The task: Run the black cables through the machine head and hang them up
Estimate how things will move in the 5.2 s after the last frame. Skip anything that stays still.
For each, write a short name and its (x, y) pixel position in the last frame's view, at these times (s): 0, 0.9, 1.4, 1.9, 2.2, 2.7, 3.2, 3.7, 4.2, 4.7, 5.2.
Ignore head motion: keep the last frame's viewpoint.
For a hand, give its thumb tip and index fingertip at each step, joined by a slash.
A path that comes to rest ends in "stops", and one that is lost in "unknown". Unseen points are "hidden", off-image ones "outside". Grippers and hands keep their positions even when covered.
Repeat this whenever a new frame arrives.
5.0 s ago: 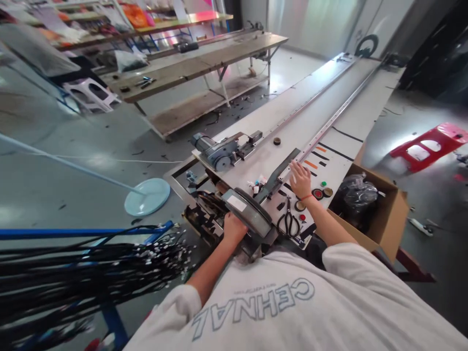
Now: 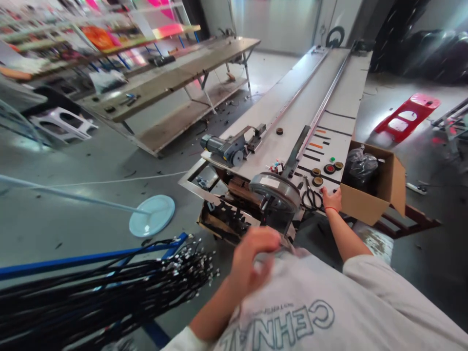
black cable harness: hidden (254, 231) (259, 219) (248, 241) (248, 241) (260, 222) (255, 235) (254, 235) (257, 232) (258, 235) (257, 226)
left hand: (263, 238)/(261, 223) (254, 240)/(253, 241) (258, 225)/(262, 233) (248, 254)/(243, 264) (246, 256)/(241, 267) (260, 231)/(261, 233) (262, 244)/(255, 251) (253, 256)/(246, 268) (255, 250)/(249, 264) (263, 250)/(255, 257) (254, 241)/(253, 244)

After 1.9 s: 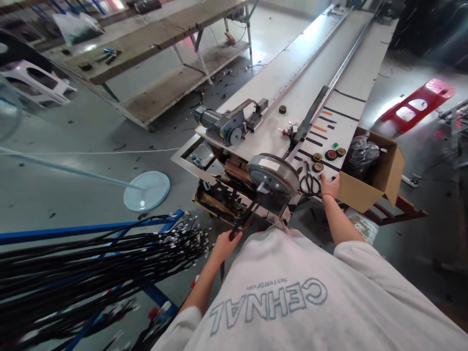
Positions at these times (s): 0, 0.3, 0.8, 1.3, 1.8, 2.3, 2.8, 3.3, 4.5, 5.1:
black cable harness: (242, 220) (243, 220) (255, 203) (249, 216) (249, 215) (252, 213) (253, 216) (252, 206) (287, 144) (289, 147)
black scissors: (309, 180) (309, 180) (309, 180) (309, 180) (309, 180) (309, 180) (309, 180) (309, 180) (306, 180) (263, 195)
left hand: (242, 232)/(237, 241) (239, 234)/(235, 244) (255, 212)/(255, 214) (256, 224)/(249, 230) (247, 235)/(239, 245) (249, 230)/(243, 242) (257, 230)/(248, 235) (249, 221)/(247, 223) (256, 181)/(247, 185) (248, 178)/(237, 175)
right hand: (322, 174)/(338, 175) (322, 174)/(338, 176) (323, 173)/(338, 176) (322, 174)/(337, 175) (322, 174)/(337, 176) (322, 175)/(336, 176) (323, 175)/(337, 177) (321, 174)/(336, 174) (305, 188)/(308, 182) (258, 188)/(262, 207)

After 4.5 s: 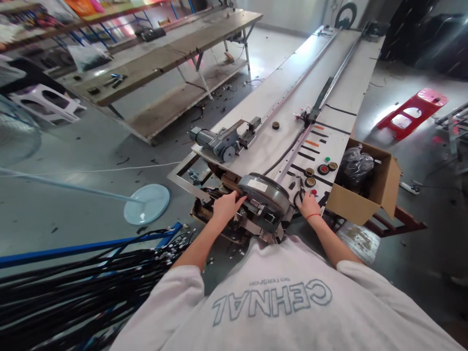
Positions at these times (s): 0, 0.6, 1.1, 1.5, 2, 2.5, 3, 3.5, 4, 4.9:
black cable harness: (279, 160) (281, 163) (282, 161) (290, 157) (291, 158) (289, 160) (291, 153) (287, 156) (288, 156) (293, 150)
black scissors: (300, 194) (254, 213) (306, 207) (297, 199) stops
left hand: (249, 198)/(241, 201) (241, 195)/(231, 191) (252, 208)/(255, 201) (265, 208)/(267, 209) (256, 216)/(256, 218) (246, 243)/(245, 257) (245, 213)/(248, 219) (249, 209)/(254, 212) (249, 209)/(254, 213) (252, 231)/(253, 229)
right hand: (300, 202)/(303, 196) (249, 206)/(253, 226) (298, 206)/(305, 217) (316, 167)/(320, 164) (319, 166)/(325, 164) (318, 168)/(325, 164) (270, 208)/(261, 200) (259, 207)/(258, 204) (259, 205)/(259, 207) (268, 204)/(265, 190)

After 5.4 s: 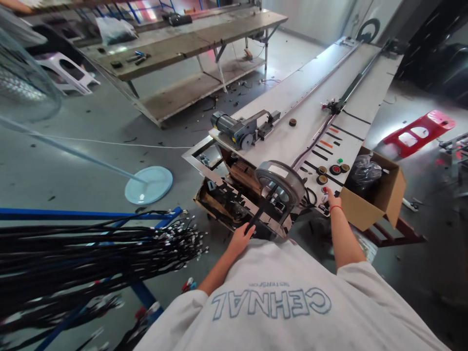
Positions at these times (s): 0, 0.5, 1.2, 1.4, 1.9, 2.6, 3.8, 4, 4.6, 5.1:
black cable harness: (306, 152) (306, 151) (307, 148) (306, 148) (300, 158) (294, 159) (304, 156) (305, 156) (298, 154) (299, 155)
left hand: (255, 226)/(255, 230) (257, 226)/(254, 230) (265, 211)/(263, 213) (262, 216)/(260, 218) (260, 222)/(258, 225) (248, 221)/(246, 227) unknown

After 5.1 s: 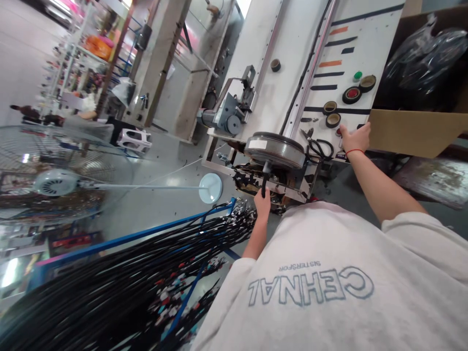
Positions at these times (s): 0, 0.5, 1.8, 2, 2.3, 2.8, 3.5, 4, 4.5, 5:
left hand: (267, 188)/(269, 195) (266, 185)/(271, 192) (266, 198)/(268, 205) (265, 203)/(267, 208) (265, 201)/(268, 206) (266, 193)/(267, 199) (271, 194)/(270, 195) (271, 195)/(272, 197) stops

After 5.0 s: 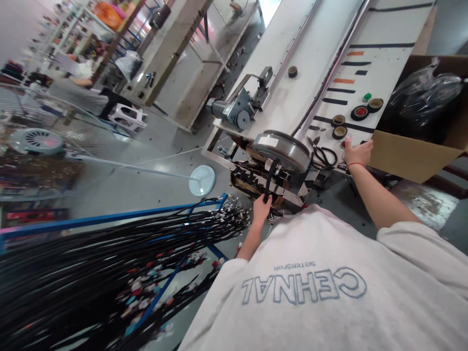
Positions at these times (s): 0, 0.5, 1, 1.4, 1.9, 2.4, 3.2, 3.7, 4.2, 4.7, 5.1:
black cable harness: (311, 107) (309, 108) (310, 107) (310, 107) (310, 107) (309, 107) (309, 104) (309, 106) (319, 92) (328, 76) (324, 80)
left hand: (270, 196)/(271, 199) (272, 196)/(272, 200) (272, 197)/(273, 201) (272, 197)/(273, 201) (272, 197)/(272, 201) (268, 196)/(269, 202) (268, 185)/(267, 185) (270, 194)/(270, 190) (268, 177)/(279, 184) (278, 166)/(272, 166) (274, 162)/(269, 161)
right hand: (346, 141)/(370, 141) (346, 141)/(370, 141) (346, 141)/(371, 141) (347, 141)/(371, 141) (346, 140)/(371, 141) (346, 139)/(369, 141) (346, 140)/(370, 141) (345, 141)/(370, 141) (346, 137)/(368, 131) (266, 128)/(271, 134) (324, 155)/(331, 150)

